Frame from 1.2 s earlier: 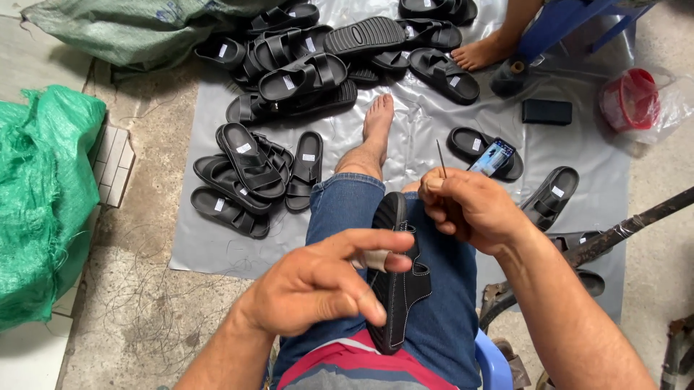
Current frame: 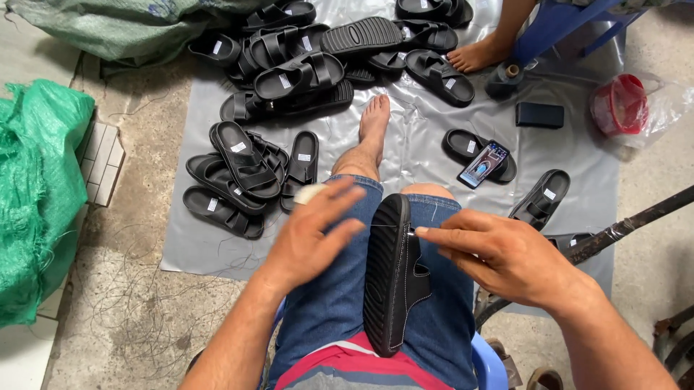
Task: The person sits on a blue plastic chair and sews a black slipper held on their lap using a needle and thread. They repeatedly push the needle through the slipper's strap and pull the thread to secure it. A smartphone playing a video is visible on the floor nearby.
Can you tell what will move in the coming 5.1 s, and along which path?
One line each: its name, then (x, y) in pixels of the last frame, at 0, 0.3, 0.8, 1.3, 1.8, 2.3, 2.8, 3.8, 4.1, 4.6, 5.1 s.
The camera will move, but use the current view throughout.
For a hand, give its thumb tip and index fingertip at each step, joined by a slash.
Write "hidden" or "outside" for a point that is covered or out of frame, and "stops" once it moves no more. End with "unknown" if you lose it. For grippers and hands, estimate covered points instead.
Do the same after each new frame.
sewing awl with wooden handle: (425, 234) (424, 232) (423, 229) (414, 231) (415, 233) (414, 234) (410, 231) (410, 229) (416, 232) (425, 238) (468, 250)
thin sewing thread: (382, 226) hidden hidden hidden hidden hidden hidden (392, 225) (399, 225) (411, 226) (422, 226)
left hand: (356, 224)/(358, 190) (395, 253)/(404, 202) (398, 251)/(406, 204) (395, 251)/(403, 205) (397, 253)/(405, 208) (402, 255)/(402, 203) (401, 253)/(399, 201) (387, 237)/(388, 210) (378, 241)/(412, 214) (411, 252)/(415, 210) (400, 261)/(386, 183)
right hand: (448, 254)/(418, 230) (450, 245)/(415, 228) (446, 246)/(414, 226) (436, 238)/(409, 227) (432, 238)/(411, 229) (429, 242)/(415, 235) (417, 241)/(409, 229) (420, 241)/(408, 227) (436, 254)/(408, 223) (446, 256)/(420, 226) (447, 269)/(441, 203)

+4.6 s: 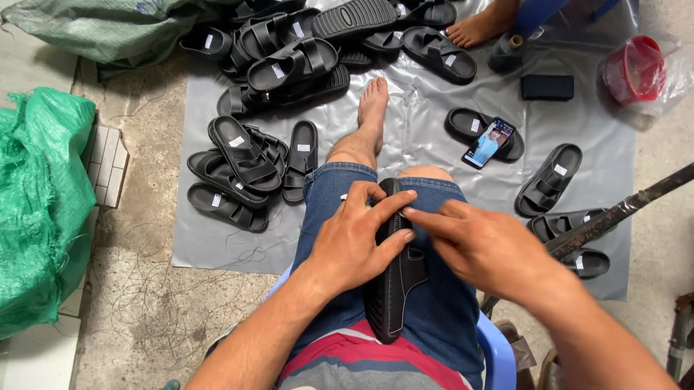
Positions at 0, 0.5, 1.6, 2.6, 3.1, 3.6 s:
sewing awl with wooden handle: (421, 222) (465, 232) (443, 179) (435, 226) (430, 232) (439, 214)
thin sewing thread: (404, 210) (416, 210) (406, 183) (382, 212) (361, 214) (396, 216)
left hand: (406, 237)/(408, 194) (394, 246)/(376, 167) (382, 175)/(388, 147) (367, 219)/(376, 207) (273, 209)/(303, 223) (374, 227)/(386, 202)
right hand: (443, 238)/(414, 209) (443, 252)/(435, 184) (418, 184)/(428, 170) (408, 229)/(408, 220) (404, 236)/(402, 230) (412, 210)/(411, 211)

